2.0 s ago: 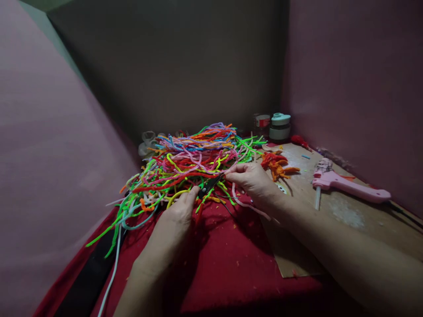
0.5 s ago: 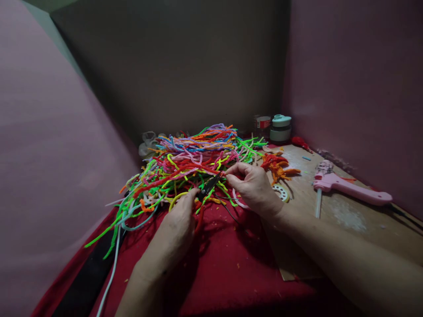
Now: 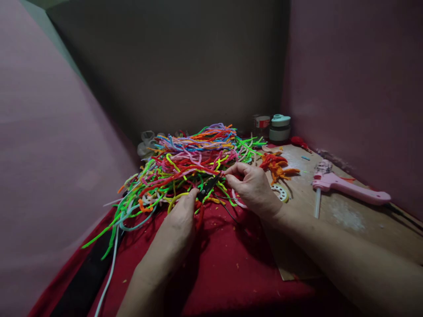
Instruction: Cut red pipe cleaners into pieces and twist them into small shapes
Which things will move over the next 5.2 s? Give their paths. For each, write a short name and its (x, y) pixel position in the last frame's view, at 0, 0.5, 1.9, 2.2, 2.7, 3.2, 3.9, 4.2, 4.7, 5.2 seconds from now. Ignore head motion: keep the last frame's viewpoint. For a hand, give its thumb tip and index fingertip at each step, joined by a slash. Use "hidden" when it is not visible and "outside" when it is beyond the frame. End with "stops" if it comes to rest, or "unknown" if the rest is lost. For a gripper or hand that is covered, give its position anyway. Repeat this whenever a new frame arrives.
scissors with red and yellow handles: (201, 195) (196, 192) (186, 192) (204, 197) (209, 201) (209, 200) (213, 198) stops
red pipe cleaner: (184, 174) (186, 172) (224, 142) (240, 142) (248, 140) (245, 138) (244, 141) (241, 141) (255, 143) (256, 145)
left hand: (195, 210)/(205, 189) (205, 207)/(205, 188) (205, 195)/(204, 190) (206, 208)/(211, 191) (208, 211)/(215, 194) (206, 209)/(212, 193) (207, 212)/(213, 193) (208, 213)/(214, 192) (209, 216)/(218, 195) (207, 215)/(214, 195)
right hand: (234, 175)/(229, 175) (236, 173)/(232, 176) (220, 193)/(222, 189) (225, 180)/(230, 175) (228, 180)/(232, 176) (228, 183)/(230, 176) (228, 183)/(233, 175) (229, 183)/(235, 175) (235, 170)/(236, 168) (232, 166)/(235, 171)

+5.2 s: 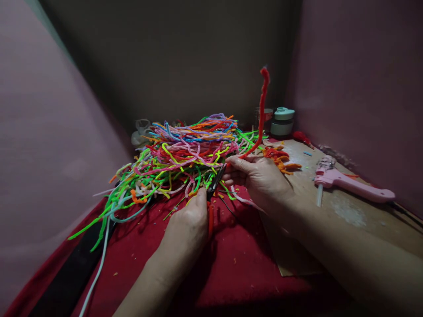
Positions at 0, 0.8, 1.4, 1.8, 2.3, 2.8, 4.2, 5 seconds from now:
scissors with red and yellow handles: (210, 193) (208, 192) (200, 190) (190, 186) (189, 187) (186, 186) (183, 186) (189, 190)
red pipe cleaner: (260, 135) (257, 140) (259, 140) (252, 149) (250, 165) (250, 165) (254, 174) (261, 167)
left hand: (203, 208)/(211, 188) (202, 203)/(206, 185) (200, 204)/(204, 184) (218, 198)/(208, 183) (218, 201)/(211, 185) (214, 201)/(206, 182) (211, 200)/(206, 182) (212, 197)/(207, 183)
right hand: (233, 158)/(235, 163) (235, 161)/(235, 167) (236, 158)/(237, 163) (231, 165)/(232, 167) (213, 189)/(215, 197) (217, 185)/(217, 191) (216, 189)/(214, 187) (218, 187)/(221, 187)

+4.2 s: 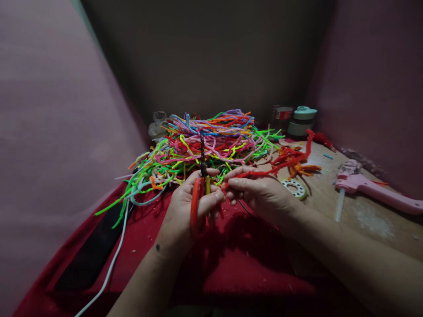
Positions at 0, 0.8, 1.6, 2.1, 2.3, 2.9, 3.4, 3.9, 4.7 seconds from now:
scissors with red and yellow handles: (203, 174) (208, 179) (221, 188) (224, 190) (224, 191) (225, 199) (225, 195) stops
red pipe cleaner: (276, 168) (284, 163) (330, 163) (322, 149) (312, 144) (313, 142) (304, 144) (305, 145) (311, 147)
left hand: (231, 190)/(224, 173) (230, 188)/(225, 174) (218, 206)/(228, 182) (224, 204)/(235, 183) (226, 208)/(238, 187) (233, 215)/(243, 199) (227, 207)/(239, 188) (224, 204)/(237, 185) (225, 205)/(235, 186)
right hand: (235, 180)/(233, 178) (238, 179)/(240, 178) (252, 160)/(255, 158) (254, 161)/(257, 157) (257, 161)/(261, 156) (262, 170)/(263, 162) (258, 166)/(258, 159) stops

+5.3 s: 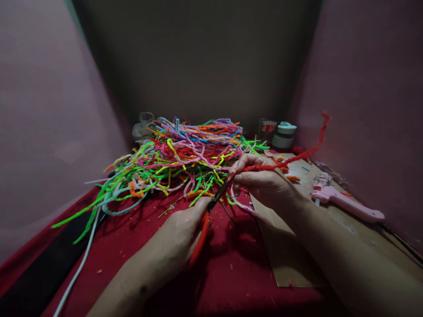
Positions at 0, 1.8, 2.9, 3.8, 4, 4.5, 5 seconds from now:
scissors with red and yellow handles: (211, 206) (164, 201) hidden hidden hidden hidden hidden
red pipe cleaner: (291, 160) (250, 175) (212, 178) (209, 191) (209, 193) (204, 198) (212, 197)
left hand: (215, 220)/(225, 204) (181, 197)/(180, 186) (185, 177)/(194, 182) (156, 173)/(169, 165) (149, 173)/(163, 163) (166, 175)/(181, 165) (146, 179)/(170, 166)
right hand: (241, 178)/(245, 171) (229, 190)/(227, 183) (255, 147)/(252, 153) (262, 146)/(252, 144) (266, 142)/(246, 148) (262, 145)/(250, 148) (260, 148)/(258, 155)

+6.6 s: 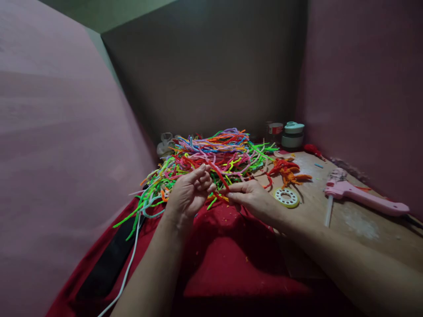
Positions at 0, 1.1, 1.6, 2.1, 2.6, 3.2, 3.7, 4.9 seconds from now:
red pipe cleaner: (223, 181) (221, 180) (223, 189) (220, 185) (217, 186) (216, 188) (221, 185) (218, 184)
left hand: (214, 165)/(215, 168) (229, 183)/(231, 177) (227, 179)/(231, 185) (227, 177)/(229, 185) (223, 174)/(220, 184) (219, 172)/(215, 176) (223, 176)/(225, 173) (233, 186)/(230, 191)
right hand: (232, 195)/(226, 200) (231, 191)/(233, 200) (235, 192)/(227, 203) (232, 192)/(231, 201) (228, 195)/(233, 202) (227, 199)/(234, 206) (228, 194)/(233, 202) (231, 197)/(234, 202)

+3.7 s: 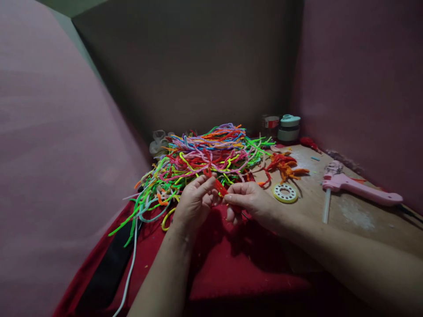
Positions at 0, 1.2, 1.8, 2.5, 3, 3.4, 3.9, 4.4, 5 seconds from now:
red pipe cleaner: (219, 187) (216, 185) (225, 181) (223, 187) (223, 188) (226, 182) (227, 182) (222, 183) (224, 196)
left hand: (222, 177)/(223, 173) (232, 186)/(229, 192) (229, 189)/(235, 186) (233, 191)/(228, 198) (226, 191)/(227, 185) (232, 188)/(229, 197) (228, 189)/(228, 191) (222, 190)/(225, 188) (224, 194)/(225, 201)
right hand: (228, 196)/(233, 203) (231, 198)/(233, 203) (234, 195)/(236, 198) (238, 193)/(235, 199) (233, 188)/(229, 192) (235, 194)/(235, 203) (231, 194)/(231, 198) (230, 196)/(229, 200) (235, 197)/(227, 193)

